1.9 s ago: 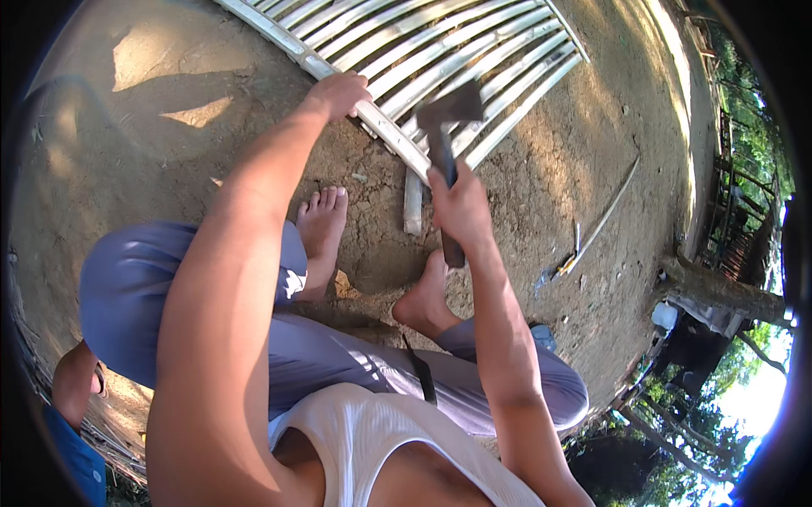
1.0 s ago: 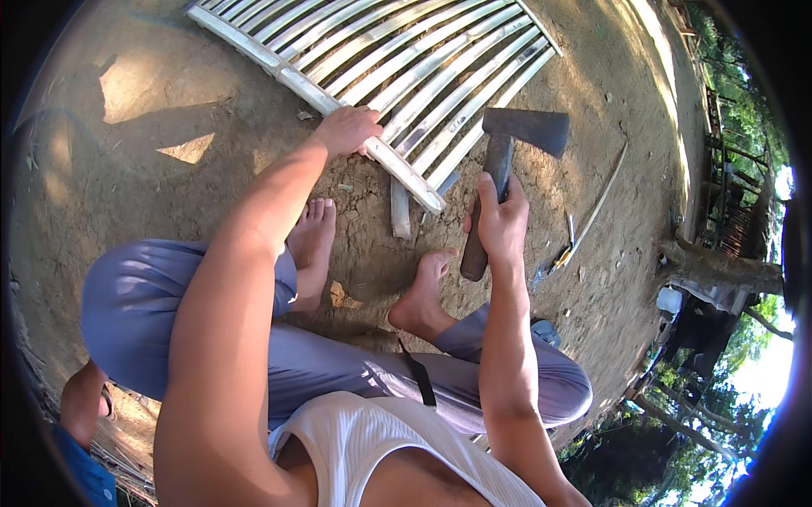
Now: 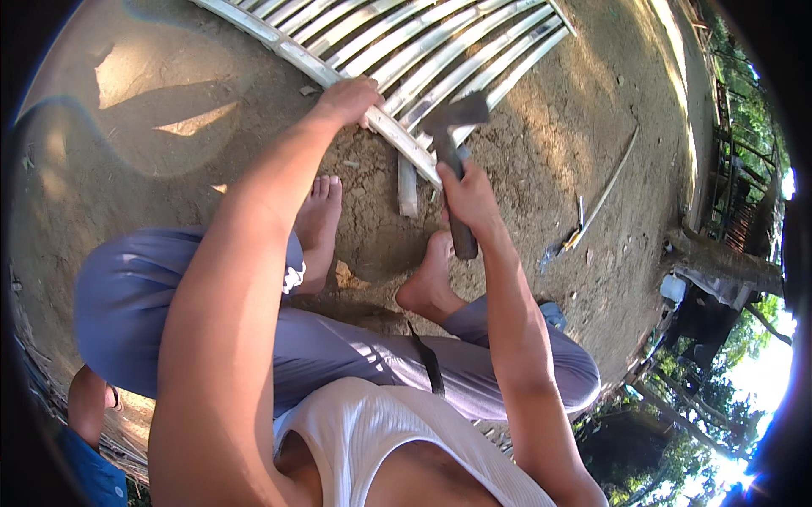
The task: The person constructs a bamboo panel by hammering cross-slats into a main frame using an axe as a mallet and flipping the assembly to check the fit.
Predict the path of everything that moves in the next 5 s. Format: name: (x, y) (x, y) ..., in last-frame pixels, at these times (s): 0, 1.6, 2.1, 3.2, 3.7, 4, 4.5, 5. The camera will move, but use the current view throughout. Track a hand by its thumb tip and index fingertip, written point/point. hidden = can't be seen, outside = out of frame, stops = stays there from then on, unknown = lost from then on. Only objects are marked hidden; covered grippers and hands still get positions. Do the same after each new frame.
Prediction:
slatted bamboo panel: (393, 32) (391, 26) (404, 24) outside outside outside outside outside
axe: (450, 158) (446, 170) (448, 167) (545, 207) stops
left hand: (361, 119)/(378, 102) (378, 132)/(381, 89) (383, 130)/(388, 91) (353, 98)/(345, 103) (370, 79)/(367, 88) (422, 78)/(411, 93) (629, 325)/(619, 241) unknown
right hand: (445, 164)/(451, 169) (425, 188)/(455, 167) (432, 171)/(452, 167) (437, 157)/(456, 145) (414, 144)/(444, 108) (470, 156)/(486, 133) (657, 351)/(683, 353) (722, 350)/(744, 350)

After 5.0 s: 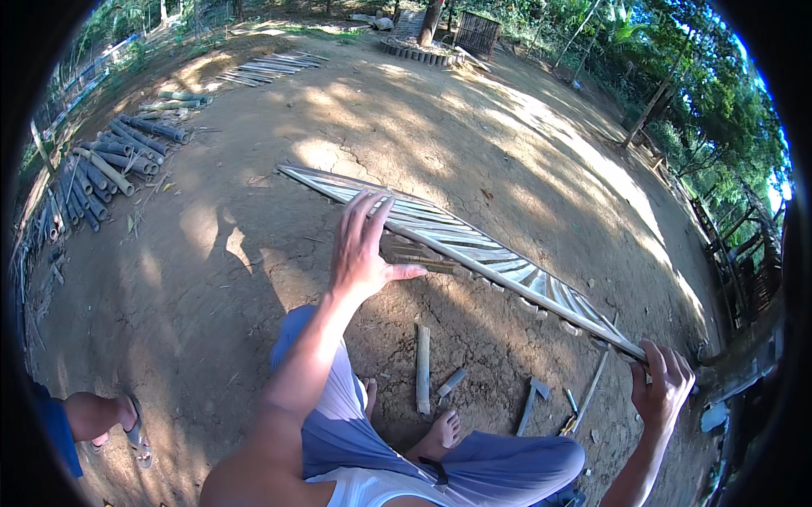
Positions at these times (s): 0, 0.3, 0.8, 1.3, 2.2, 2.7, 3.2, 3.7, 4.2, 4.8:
slatted bamboo panel: (463, 247) (494, 259) (514, 243) (540, 221) (542, 213) (516, 191) (496, 207) (478, 221) (454, 205) (428, 203)
short dark bamboo piece: (452, 382) (452, 382) (452, 382) (452, 382) (452, 382) (452, 382) (452, 382) (452, 382) (452, 382) (437, 365)
left hand: (426, 268)/(396, 209) (430, 270)/(402, 240) (574, 210)/(549, 136) (554, 80)/(522, 44) (539, 59)/(498, 33) (505, 35)/(474, 21) unknown
right hand: (634, 361)/(647, 343) (624, 384)/(638, 363) (696, 354)/(712, 337) (693, 237)/(706, 219) (686, 218)/(709, 195) (557, 395)/(566, 388) (396, 492)/(402, 485) (391, 491)/outside (407, 449)/(420, 456) (406, 374)/(436, 361)

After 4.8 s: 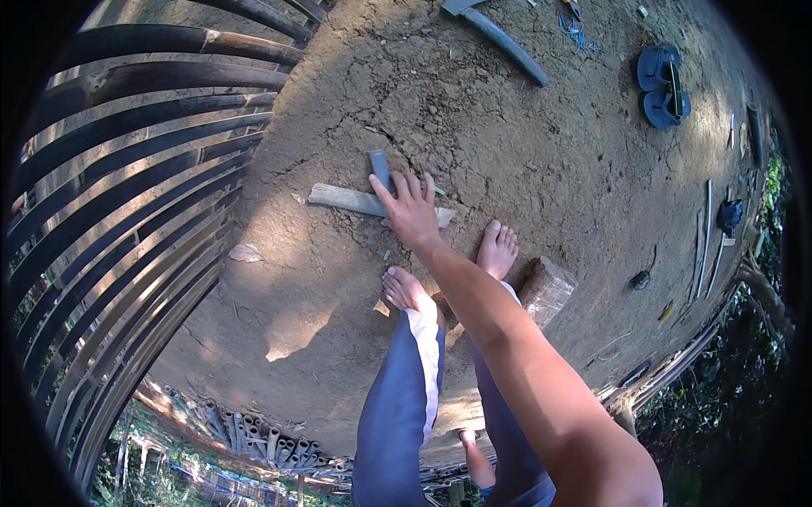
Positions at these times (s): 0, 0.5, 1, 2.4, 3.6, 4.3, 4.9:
slatted bamboo panel: (140, 203) (163, 178) (91, 198) (36, 235) (59, 347) (69, 337) (71, 232)
long pale split bamboo piece: (374, 205) (439, 162) (628, 154) stops
short dark bamboo piece: (382, 175) (444, 148) (648, 168) stops
wooden block: (543, 294) (543, 294) (544, 295) (461, 156) (444, 141) stops
right hand: (390, 220)/(375, 176) (462, 190)/(460, 160) (521, 306)/(575, 301) (468, 194)/(485, 155) unknown

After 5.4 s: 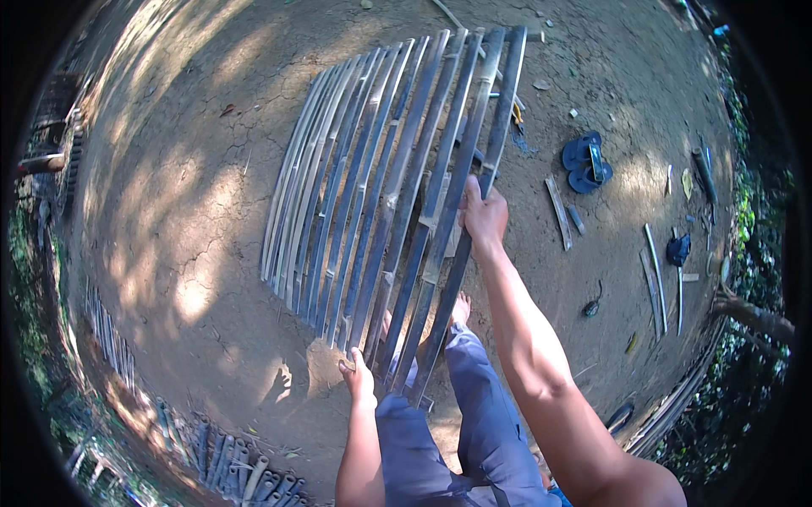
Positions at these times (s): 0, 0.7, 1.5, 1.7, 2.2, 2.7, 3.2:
slatted bamboo panel: (381, 190) (388, 237) (370, 287) (356, 291) (358, 260) stops
left hand: (355, 346)/(341, 361) (353, 355)/(370, 363) (329, 420)/(338, 425) (329, 408)/(339, 412) (396, 447)/(390, 445) (410, 396)/(409, 410) (492, 379)/(467, 377)
right hand: (469, 175)/(463, 195) (475, 215)/(473, 203) (423, 327)/(426, 316) (413, 325)/(415, 325) (453, 339)/(456, 327) (556, 423)/(553, 422) (572, 421)/(569, 418)

